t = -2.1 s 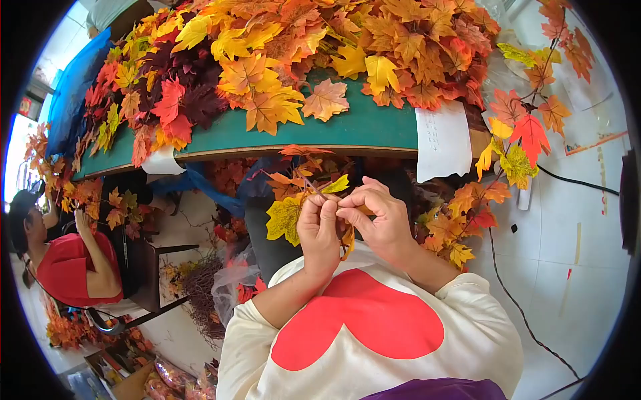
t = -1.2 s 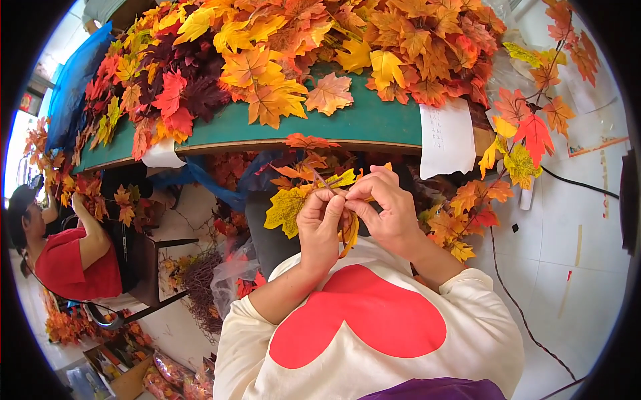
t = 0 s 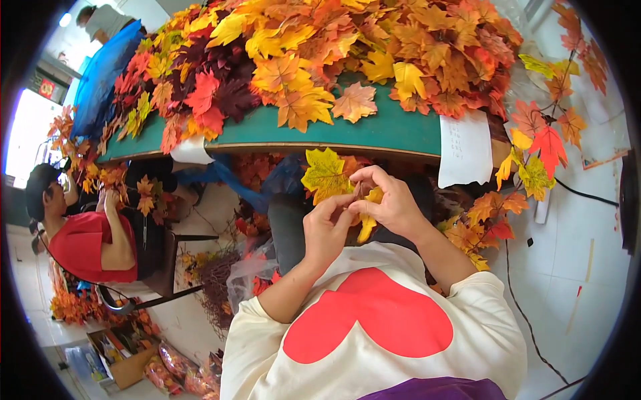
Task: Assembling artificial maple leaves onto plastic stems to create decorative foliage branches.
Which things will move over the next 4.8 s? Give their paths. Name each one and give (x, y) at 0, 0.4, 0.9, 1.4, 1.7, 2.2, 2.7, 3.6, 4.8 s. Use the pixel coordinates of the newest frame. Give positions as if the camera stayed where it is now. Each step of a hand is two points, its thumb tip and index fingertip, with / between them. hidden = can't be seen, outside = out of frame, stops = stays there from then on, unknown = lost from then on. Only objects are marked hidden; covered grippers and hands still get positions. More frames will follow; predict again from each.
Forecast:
brown plastic stem with maple leaves: (346, 187) (340, 189) (310, 166) (315, 171) (321, 173) (326, 168) (328, 172) (330, 175) (348, 180)
orange-red maple leaf: hidden hidden hidden hidden (481, 90) (489, 93) (508, 79) (379, 224) (381, 225)
left hand: (354, 208)/(352, 200) (342, 203)/(350, 200) (329, 167)/(336, 163) (327, 181)/(332, 175) (332, 185)/(338, 181) (337, 182)/(342, 178) (338, 187)/(343, 181) (346, 190)/(352, 181) (361, 196)/(364, 190)
right hand: (356, 203)/(361, 178) (352, 188)/(338, 171) (366, 183)/(358, 162) (494, 92)/(499, 85) (480, 90)/(486, 87) (506, 78)/(505, 80) (520, 63)/(519, 59) (367, 196)/(365, 188) (371, 198)/(372, 192)

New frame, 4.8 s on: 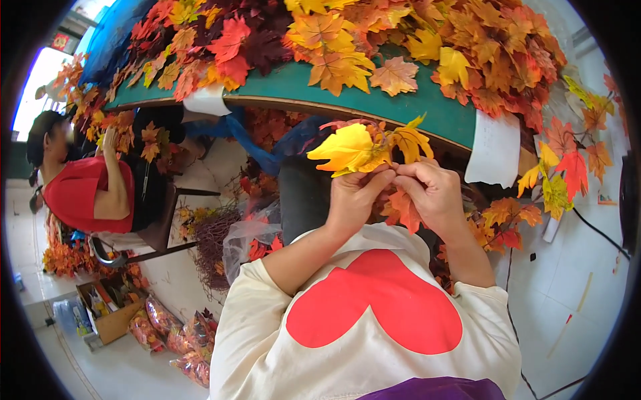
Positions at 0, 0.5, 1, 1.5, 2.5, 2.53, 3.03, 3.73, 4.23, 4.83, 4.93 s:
brown plastic stem with maple leaves: (376, 155) (384, 157) (389, 158) (389, 154) (370, 154) (371, 153) (381, 155) (349, 147) (338, 149) (358, 143) (364, 148)
orange-red maple leaf: (404, 209) (420, 188) (424, 178) (429, 164) (415, 168) (414, 168) (407, 171) (374, 147) (359, 147) hidden hidden
red maple leaf: (230, 38) (230, 38) (230, 38) (230, 38) (230, 38) (230, 38) (230, 38) (230, 38) (225, 39) (406, 136) (387, 197)
left hand: (387, 174)/(391, 169) (384, 171)/(395, 159) (384, 184)/(393, 164) (377, 170)/(388, 164) (368, 159)/(377, 148) (368, 159)/(378, 149) (368, 148)/(376, 139) (339, 148)/(347, 138) (325, 148)/(333, 137) (359, 143)/(366, 132) (368, 147)/(374, 137)
right hand: (398, 179)/(400, 173) (406, 156)/(404, 155) (413, 144)/(411, 146) (423, 130)/(420, 133) (373, 163)/(372, 144) (372, 163)/(373, 144) (410, 137)/(414, 113) (275, 45)/(273, 35) (263, 21)/(261, 20) (452, 103)/(452, 103) (397, 152)/(402, 148)

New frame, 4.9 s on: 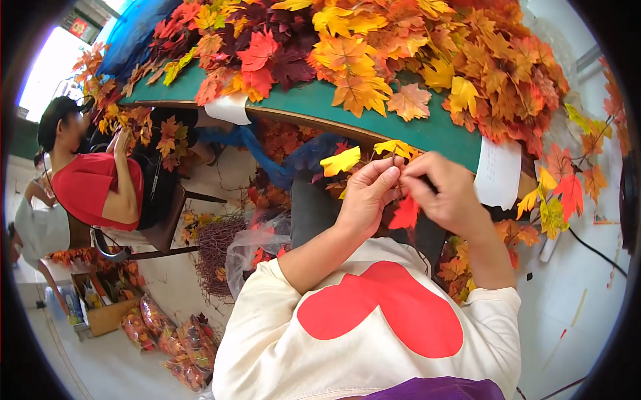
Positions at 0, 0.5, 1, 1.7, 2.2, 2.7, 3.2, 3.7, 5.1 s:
brown plastic stem with maple leaves: (386, 168) (388, 174) (365, 175) (375, 182) (374, 174) (388, 178) (380, 174) (388, 165) (394, 163)
red maple leaf: (406, 213) (405, 222) (392, 219) (404, 222) (398, 212) (404, 207) hidden hidden (413, 179)
left hand: (388, 167)/(394, 158) (386, 180)/(393, 170) (390, 185)/(395, 182) (403, 184)/(407, 175) (381, 181)/(385, 171) (385, 190)/(392, 184) (395, 189)/(401, 182) (391, 166)/(393, 160) (394, 175)/(397, 168)
right hand: (416, 174)/(420, 170) (406, 190)/(408, 186) (401, 191)/(404, 186) (408, 185)/(409, 185) (395, 168)/(396, 166) (404, 166)/(407, 161) (389, 184)/(389, 163) (418, 197)/(416, 165) (543, 66)/(545, 68)

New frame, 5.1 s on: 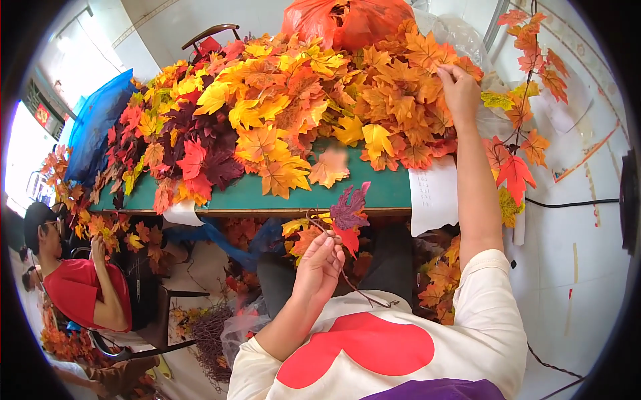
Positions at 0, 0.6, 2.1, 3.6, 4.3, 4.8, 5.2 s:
orange maple leaf: (429, 55) (364, 260) (351, 259) (356, 271) (355, 273) (360, 256) (350, 246)
left hand: (328, 240)/(329, 233) (326, 231)/(327, 224) (328, 243)/(332, 234) (343, 251)/(344, 247) (343, 250)/(344, 246) (332, 249)/(341, 243) (336, 252)/(343, 249)
right hand: (441, 69)/(445, 70) (356, 252)/(354, 248) (348, 244)/(346, 236) (353, 250)/(353, 245) (351, 251)/(351, 245) (352, 230)/(355, 227) (336, 241)/(331, 236)

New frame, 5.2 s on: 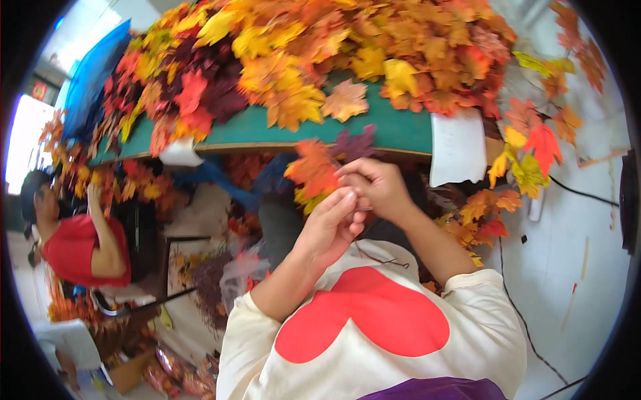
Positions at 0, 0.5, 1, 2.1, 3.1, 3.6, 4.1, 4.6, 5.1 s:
brown plastic stem with maple leaves: (330, 175) (321, 173) (304, 170) (316, 169) (313, 172) (314, 173) (315, 173) stops
orange maple leaf: (364, 187) (351, 171) (335, 161) (343, 166) (346, 168) (347, 169) (348, 169) (349, 170) (353, 170)
yellow-green maple leaf: hidden hidden hidden hidden hidden hidden hidden (375, 3) (373, 67)
green speckled maple leaf sprig: hidden hidden hidden hidden hidden hidden hidden (369, 20) (349, 87)
left hand: (349, 193)/(357, 190) (321, 178)/(327, 175) (306, 177)/(312, 172) (316, 186)/(323, 183) (323, 187)/(329, 185) unknown
right hand: (349, 181)/(343, 174) (404, 149)/(398, 143) (428, 117)/(426, 115) (359, 84)/(360, 78) (378, 53)/(371, 43) (344, 75)/(343, 71) (362, 52)/(365, 48) (385, 11)/(390, 13) (391, 80)/(382, 75)

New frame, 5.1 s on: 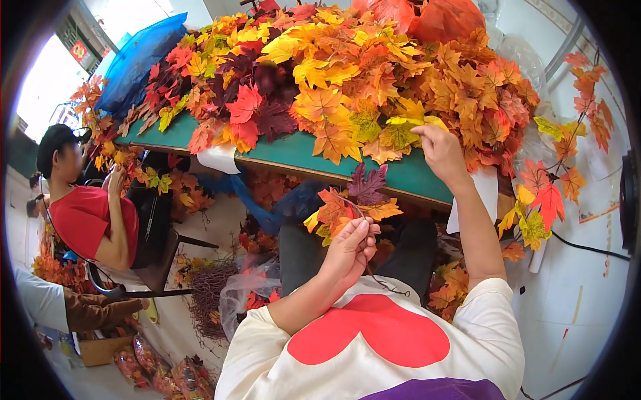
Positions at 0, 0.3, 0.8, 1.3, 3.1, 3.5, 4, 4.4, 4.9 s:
yellow-green maple leaf: (413, 120) (403, 147) (379, 206) (380, 229) (387, 256) stops
left hand: (363, 222)/(368, 221) (362, 223)/(368, 222) (361, 207)/(366, 206) (373, 219)/(373, 220) (376, 223)/(374, 225) (376, 223)/(373, 226) (376, 223)/(374, 227) (375, 223)/(376, 226) (380, 226)/(379, 228)
right hand: (426, 134)/(419, 129) (409, 114)/(406, 107) (395, 215)/(388, 208) (373, 212)/(379, 193) (388, 231)/(390, 225) (388, 231)/(389, 226) (388, 231)/(389, 226) (388, 230)/(390, 227) (392, 233)/(394, 229)

